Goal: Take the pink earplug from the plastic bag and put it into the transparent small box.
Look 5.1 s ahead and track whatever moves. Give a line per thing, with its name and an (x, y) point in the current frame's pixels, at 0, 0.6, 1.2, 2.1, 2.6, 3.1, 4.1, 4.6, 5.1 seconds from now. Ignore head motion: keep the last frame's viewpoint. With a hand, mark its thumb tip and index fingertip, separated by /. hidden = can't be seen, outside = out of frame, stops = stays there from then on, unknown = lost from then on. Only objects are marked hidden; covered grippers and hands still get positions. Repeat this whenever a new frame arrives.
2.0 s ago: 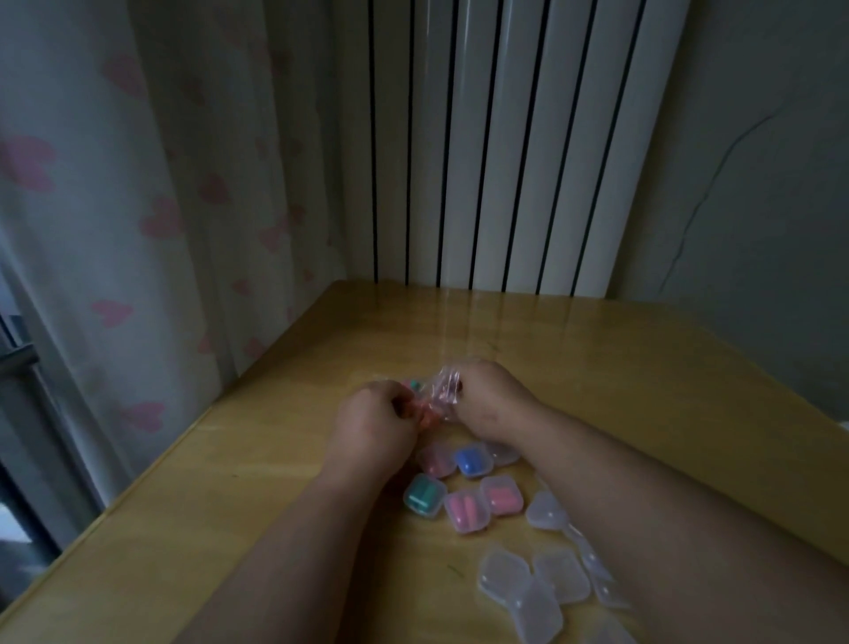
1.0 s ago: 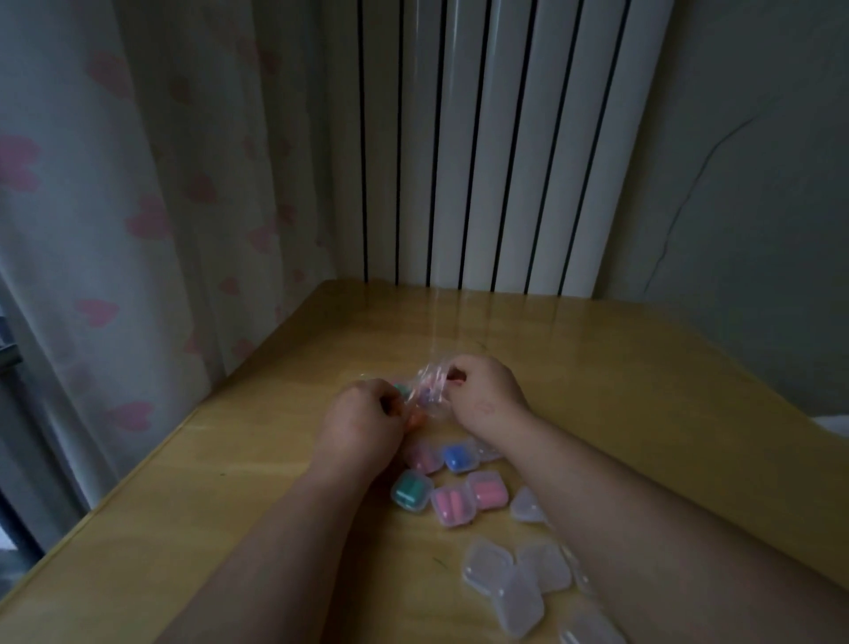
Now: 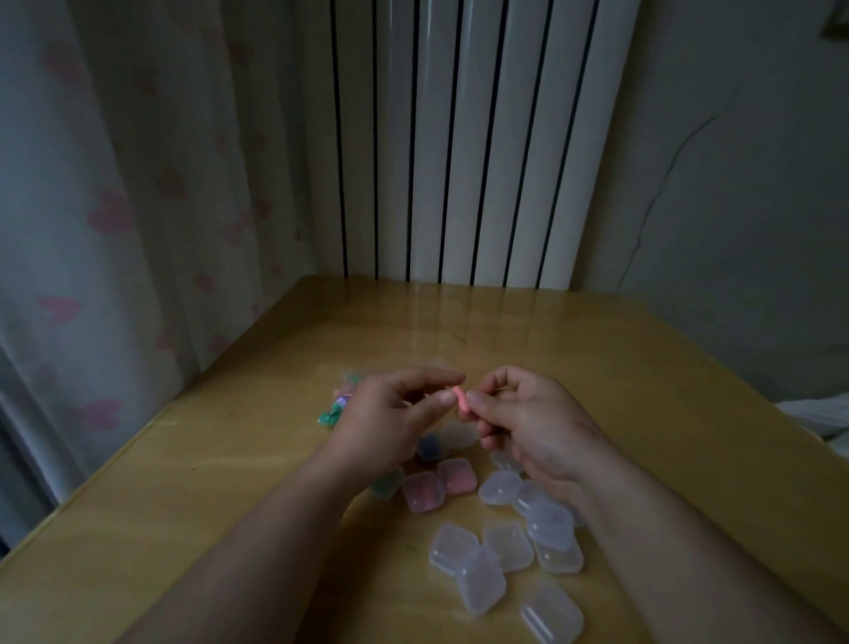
pair of bright pink earplugs: (462, 400) (463, 395) (467, 397) (482, 406) (480, 409) (484, 426) (466, 430) stops
small transparent box: (454, 548) (454, 548) (454, 548) (454, 548) (459, 513) (448, 427) (443, 396) (448, 391) (445, 401)
left hand: (453, 393)/(464, 379) (439, 394)/(439, 383) (454, 400)/(458, 397) (459, 522)/(466, 493) (456, 524)/(467, 487) (459, 459)/(461, 425) (440, 413)/(441, 389) (454, 410)/(442, 389) (455, 413)/(447, 366)
right hand: (459, 397)/(471, 394) (475, 412)/(478, 396) (470, 412)/(483, 400) (488, 405)/(484, 403) (478, 408)/(482, 410) (491, 418)/(474, 413) (461, 398)/(452, 421) (462, 396)/(452, 409) (456, 402)/(449, 403)

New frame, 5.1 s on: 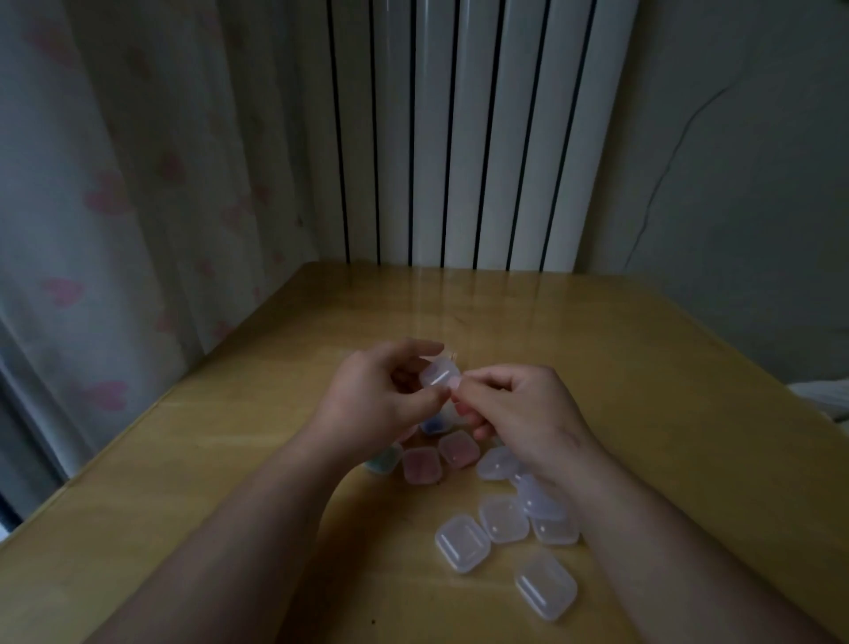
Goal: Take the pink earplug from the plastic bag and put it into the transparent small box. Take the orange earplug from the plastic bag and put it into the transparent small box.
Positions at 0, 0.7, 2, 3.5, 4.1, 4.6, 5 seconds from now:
clear plastic bag of earplugs: (396, 369) (396, 369) (396, 369) (396, 369) (396, 369) (374, 361) (367, 370)
pair of bright pink earplugs: (463, 406) (474, 395) (452, 376) (417, 426) (420, 440) stops
small transparent box: (440, 377) (439, 380) (429, 375) (417, 426) (421, 441) stops
left hand: (451, 389)/(443, 343) (435, 395)/(441, 368) (446, 401)/(442, 356) (420, 412)/(424, 412) (371, 358)/(371, 331) (370, 367)/(374, 360) (368, 378)/(377, 367)
right hand: (451, 378)/(445, 380) (469, 384)/(461, 382) (457, 364)/(454, 360) (471, 364)/(466, 367) (462, 379)/(441, 377) (409, 367)/(401, 368) (374, 392)/(377, 392)

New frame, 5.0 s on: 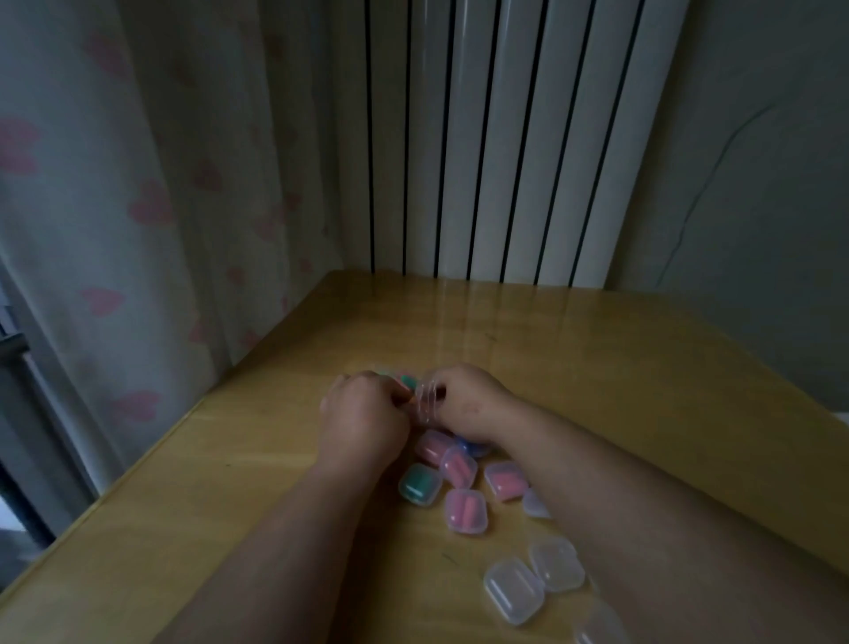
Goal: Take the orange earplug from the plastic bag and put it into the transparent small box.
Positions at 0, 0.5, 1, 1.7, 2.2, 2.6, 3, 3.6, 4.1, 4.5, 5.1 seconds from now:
clear plastic bag of earplugs: (415, 397) (417, 397) (420, 396) (422, 399) (461, 417) stops
pair of orange earplugs: hidden hidden hidden (454, 388) (503, 399) (515, 432) (513, 417) (512, 418) (535, 414) (540, 414) (535, 438)
small transparent box: (513, 590) (513, 590) (513, 590) (513, 590) (513, 590) (513, 590) (513, 590) (513, 590) (513, 590) (514, 587) (508, 436)
left hand: (403, 398)/(412, 386) (400, 397)/(410, 391) (397, 395)/(410, 392) (397, 397)/(409, 395) (469, 374)/(470, 379) (503, 439)/(499, 411) (493, 433)/(488, 417) (505, 437)/(494, 421) (526, 537)/(524, 505) (511, 595)/(533, 551) (500, 460)/(505, 430)
right hand: (409, 413)/(412, 413) (408, 414)/(412, 410) (413, 415)/(415, 413) (439, 387)/(432, 384) (511, 397)/(500, 385) (508, 419)/(524, 406) (530, 419)/(534, 409) (519, 418)/(521, 406) (531, 413)/(538, 406) (534, 413)/(533, 402) (530, 424)/(525, 422)

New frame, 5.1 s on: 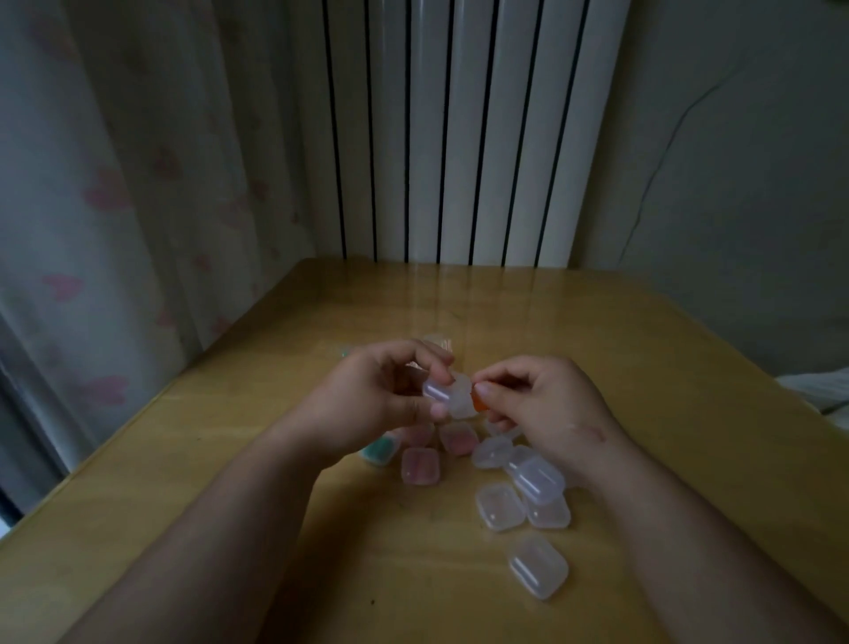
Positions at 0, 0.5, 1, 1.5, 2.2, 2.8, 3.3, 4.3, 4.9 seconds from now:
pair of orange earplugs: (478, 396) (471, 409) (474, 387) (472, 396) (467, 402) (476, 404) (472, 371) (448, 374) (462, 374)
small transparent box: (448, 392) (447, 378) (449, 367) (455, 383) (450, 369) (440, 370) (434, 374) (429, 370) (455, 362)
left hand: (444, 415)/(446, 387) (436, 402)/(450, 335) (438, 386)/(453, 353) (450, 410)/(458, 364) (453, 385)/(448, 356) (403, 349)/(440, 328) (443, 397)/(445, 355) (444, 401)/(443, 351) (438, 370)/(453, 341)
right hand: (474, 384)/(467, 381) (454, 387)/(456, 383) (476, 384)/(466, 365) (470, 380)/(460, 377) (463, 380)/(451, 385) (466, 384)/(457, 385) (469, 371)/(469, 355) (451, 364)/(468, 349) (464, 354)/(470, 351)

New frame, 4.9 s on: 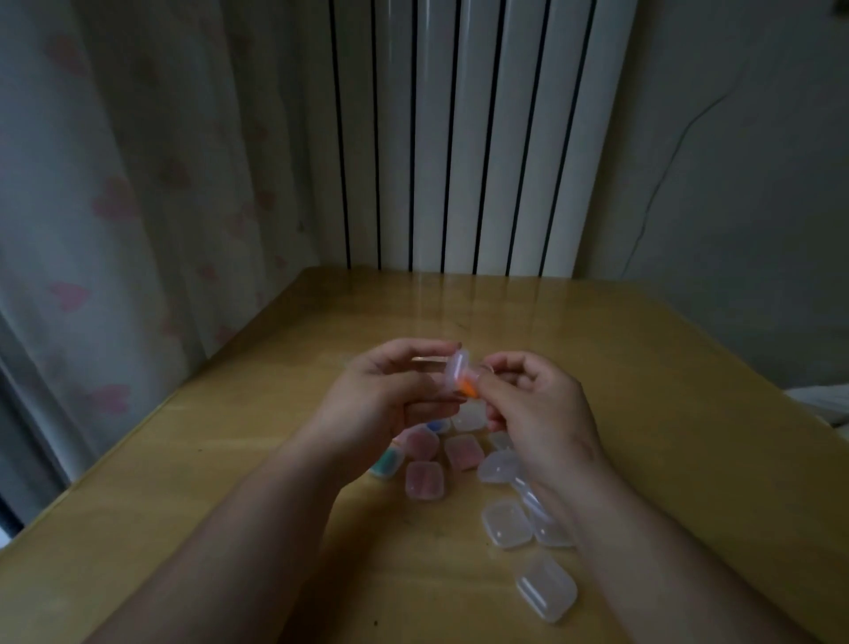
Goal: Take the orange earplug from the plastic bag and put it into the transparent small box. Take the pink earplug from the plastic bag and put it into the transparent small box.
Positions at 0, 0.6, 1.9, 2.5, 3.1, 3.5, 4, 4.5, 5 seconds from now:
clear plastic bag of earplugs: (348, 374) (348, 374) (394, 374) (388, 375) (383, 377) (394, 374) (378, 371) stops
pair of orange earplugs: (467, 386) (459, 400) (446, 468) stops
small transparent box: (460, 374) (463, 399) (446, 468) stops
pair of pale pink earplugs: hidden hidden hidden hidden hidden (451, 362) (452, 380) (464, 383) (469, 390)
left hand: (443, 383)/(459, 353) (414, 360)/(421, 342) (376, 382)/(385, 369) (372, 388)/(383, 380) (376, 387)/(384, 386) (393, 388)/(386, 379) (446, 382)/(444, 380) (460, 380)/(455, 380) (454, 386)/(457, 390)
right hand: (469, 366)/(476, 363) (459, 388)/(463, 381) (424, 369)/(412, 374) (400, 375)/(397, 370) (394, 397)/(387, 391) (447, 358)/(454, 360) (454, 386)/(457, 384) (469, 397)/(473, 391) (472, 397)/(475, 371)

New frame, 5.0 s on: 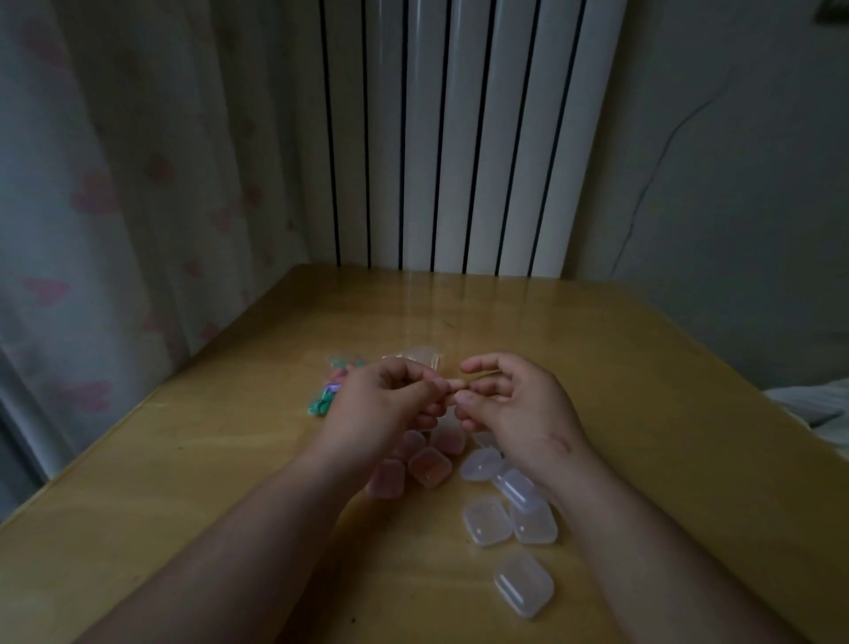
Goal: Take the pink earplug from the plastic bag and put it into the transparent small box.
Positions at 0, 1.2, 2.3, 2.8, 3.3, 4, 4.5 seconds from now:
pair of pale pink earplugs: (452, 389) (476, 382) (456, 407) (458, 412) (452, 418) (465, 417) (474, 416)
small transparent box: (487, 520) (429, 395) (437, 375) (437, 380) (427, 372) (436, 385) (442, 383)
left hand: (438, 385)/(441, 389) (453, 406)/(455, 392) (436, 390)/(441, 357) (444, 392)/(438, 353) (442, 392)/(423, 366) (450, 398)/(431, 374) (413, 367)/(434, 342)
right hand: (455, 396)/(458, 369) (480, 374)/(472, 368) (451, 378)/(438, 392) (449, 380)/(441, 392) (444, 379)/(434, 398) (445, 383)/(444, 394) (467, 393)/(457, 404)

